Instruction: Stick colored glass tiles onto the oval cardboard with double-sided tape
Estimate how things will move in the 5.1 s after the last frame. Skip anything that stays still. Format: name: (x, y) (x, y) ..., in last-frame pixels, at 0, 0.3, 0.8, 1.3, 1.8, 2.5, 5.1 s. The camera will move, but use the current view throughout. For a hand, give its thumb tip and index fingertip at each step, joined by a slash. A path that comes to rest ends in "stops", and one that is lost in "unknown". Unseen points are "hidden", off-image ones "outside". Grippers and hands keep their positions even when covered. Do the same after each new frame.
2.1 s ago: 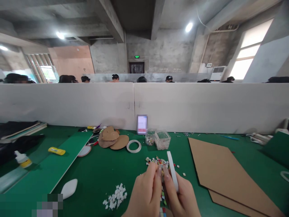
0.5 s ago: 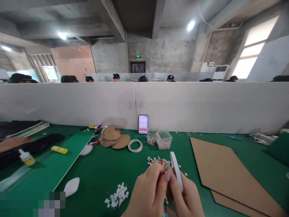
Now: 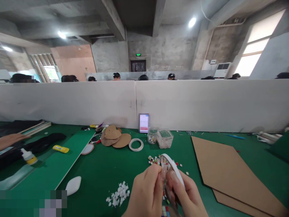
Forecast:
white double-sided tape roll: (173, 172) (174, 171) (175, 171) (175, 169) (173, 171) (185, 164) hidden
small yellow-orange glass tile: (161, 172) hidden hidden hidden (166, 177) (151, 188) (165, 175)
right hand: (170, 174)/(169, 189) (166, 173)/(164, 186) (169, 172)/(159, 172) (169, 171)/(162, 178) (169, 179)/(164, 171) (174, 165)/(178, 184) unknown

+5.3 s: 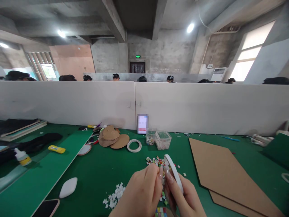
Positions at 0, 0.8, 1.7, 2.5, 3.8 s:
white double-sided tape roll: (173, 174) hidden (177, 176) (170, 174) (173, 181)
left hand: (156, 174)/(158, 186) (160, 176)/(160, 189) (163, 175)/(162, 192) (160, 177)/(162, 188) (127, 186)/(123, 197)

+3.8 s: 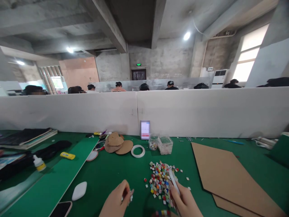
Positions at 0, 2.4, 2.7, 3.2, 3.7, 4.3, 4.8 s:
white double-sided tape roll: (174, 183) (170, 201) (166, 212) (164, 199) (164, 195) (160, 202) (161, 203)
left hand: (133, 187)/(129, 198) (152, 188)/(153, 178) (161, 204)/(167, 198) (156, 194)/(159, 182) (155, 191)/(158, 183) (152, 183)/(154, 192) (154, 185)/(156, 195)
right hand: (170, 182)/(168, 188) (167, 206)/(160, 215) (168, 216)/outside (166, 208)/outside (167, 201)/(162, 206) (165, 209)/outside (166, 209)/outside

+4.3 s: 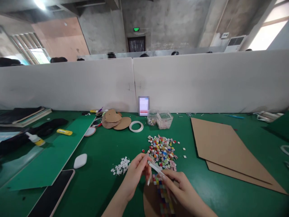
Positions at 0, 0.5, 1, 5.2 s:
white double-sided tape roll: (156, 171) (157, 171) (157, 173) (170, 159)
left hand: (149, 155)/(150, 162) (151, 157)/(153, 165) (153, 160)/(152, 166) (155, 172)/(158, 174)
right hand: (161, 176)/(157, 183) (162, 176)/(157, 183) (161, 176)/(157, 183) (162, 165)/(161, 161)

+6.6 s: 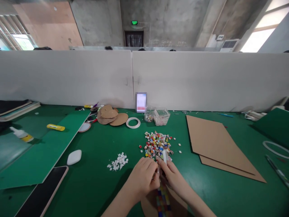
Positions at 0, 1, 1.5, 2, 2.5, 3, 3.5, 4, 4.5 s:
small dark red glass tile: hidden hidden (158, 170) (158, 171) (158, 171) (157, 171) (156, 171) (156, 172) (152, 167)
left hand: (156, 170)/(157, 176) (155, 171)/(157, 176) (156, 171)/(155, 176) (158, 176)/(153, 176) (159, 170)/(156, 177) (153, 174)/(154, 177) (152, 173)/(154, 175) (151, 172)/(154, 175) (148, 169)/(150, 174)
right hand: (158, 159)/(159, 169) (158, 160)/(156, 171) (159, 160)/(156, 169) (158, 161)/(155, 170) (158, 160)/(159, 170) (158, 160)/(157, 170) (156, 162)/(153, 168) (156, 162)/(153, 171) (158, 159)/(157, 169)

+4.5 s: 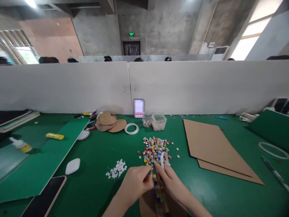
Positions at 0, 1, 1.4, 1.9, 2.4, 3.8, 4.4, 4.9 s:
white double-sided tape roll: (164, 162) outside (193, 214) (174, 202) (168, 170) (170, 173) stops
small dark red glass tile: (151, 173) hidden hidden hidden hidden (151, 178) stops
left hand: (147, 175)/(149, 181) (112, 172)/(117, 169) outside (160, 202)/(162, 186) (157, 171)/(161, 167) (150, 179)/(149, 190) (150, 180)/(150, 190) (150, 183)/(149, 186)
right hand: (155, 164)/(155, 175) (197, 205)/outside unknown

